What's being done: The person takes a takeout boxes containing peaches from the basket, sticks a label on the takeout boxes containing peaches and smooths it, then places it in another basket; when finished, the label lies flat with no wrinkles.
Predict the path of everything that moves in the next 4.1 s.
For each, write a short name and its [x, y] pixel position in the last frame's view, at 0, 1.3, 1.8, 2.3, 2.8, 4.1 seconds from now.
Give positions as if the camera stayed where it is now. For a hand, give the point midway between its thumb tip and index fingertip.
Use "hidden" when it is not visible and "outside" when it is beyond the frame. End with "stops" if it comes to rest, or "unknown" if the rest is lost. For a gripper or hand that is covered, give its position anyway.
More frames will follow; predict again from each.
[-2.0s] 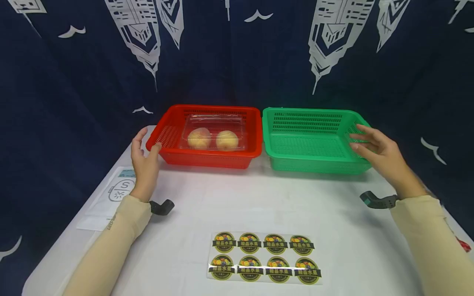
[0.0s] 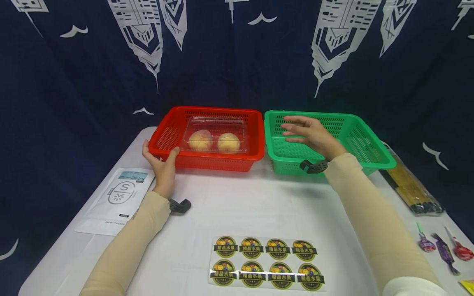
right hand: [290, 123] [256, 111] [248, 112] [243, 120] [245, 130] [235, 130]

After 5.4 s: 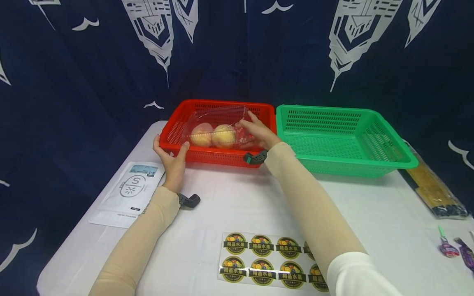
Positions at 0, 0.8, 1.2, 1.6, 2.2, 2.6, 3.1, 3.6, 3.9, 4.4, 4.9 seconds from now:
clear plastic takeout box of peaches: [218, 128] [222, 114] [233, 117] [249, 126] [264, 141] [270, 149] [275, 169] [276, 186] [277, 191] stops
right hand: [248, 117] [260, 108] [276, 110] [294, 116] [314, 133] [323, 143] [330, 161] [330, 178] [328, 185] [323, 191] [322, 186]

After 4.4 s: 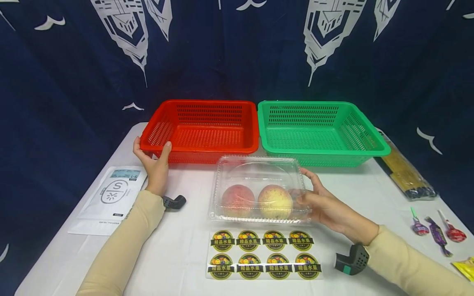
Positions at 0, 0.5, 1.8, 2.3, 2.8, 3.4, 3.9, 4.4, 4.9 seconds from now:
left hand: [157, 139] [158, 138] [157, 132] [197, 139] [221, 180] [213, 227] [215, 231] [222, 227] [226, 232]
right hand: [304, 183] [303, 179] [301, 170] [280, 185] [264, 203] [248, 230] [239, 238] [239, 238] [240, 234]

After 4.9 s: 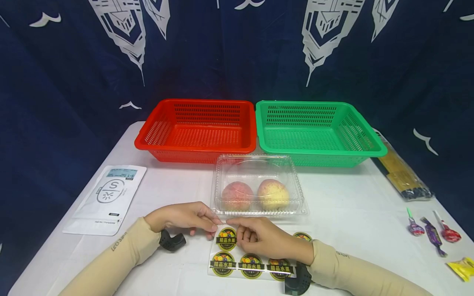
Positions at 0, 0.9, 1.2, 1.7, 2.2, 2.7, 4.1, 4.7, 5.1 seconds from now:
round black and gold fruit label: [227, 238] [226, 239] [228, 240] [230, 244] [230, 244] [232, 240] [250, 189] [256, 174] [258, 174]
left hand: [224, 232] [223, 232] [226, 233] [225, 234] [220, 233] [213, 201] [228, 172] stops
right hand: [237, 233] [236, 235] [236, 233] [240, 241] [243, 244] [246, 239] [265, 187] [269, 172] [268, 172]

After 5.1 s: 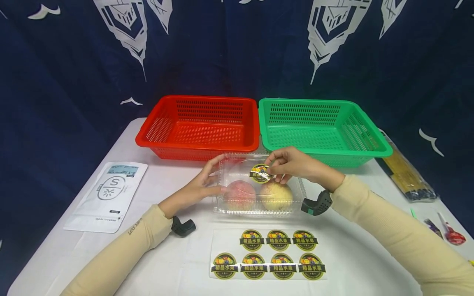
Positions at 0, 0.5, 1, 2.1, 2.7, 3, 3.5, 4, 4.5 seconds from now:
left hand: [231, 170] [231, 170] [231, 170] [224, 173] [225, 175] stops
right hand: [272, 171] [270, 173] [269, 173] [281, 163] [346, 123] [386, 116] [414, 127] [394, 138] [385, 141]

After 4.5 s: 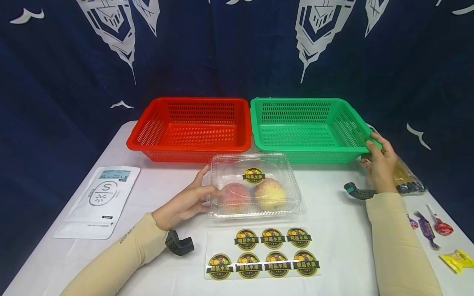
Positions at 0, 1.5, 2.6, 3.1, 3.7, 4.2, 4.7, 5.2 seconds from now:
clear plastic takeout box of peaches: [254, 187] [265, 196] [283, 134] [294, 122] [305, 114] [313, 122] [315, 126] [310, 128]
round black and gold fruit label: [254, 176] [266, 184] [282, 120] [294, 108] [306, 102] [314, 112] [317, 119] [311, 119]
left hand: [219, 178] [227, 176] [242, 119] [255, 109] [272, 103] [285, 108] [291, 114] [287, 116]

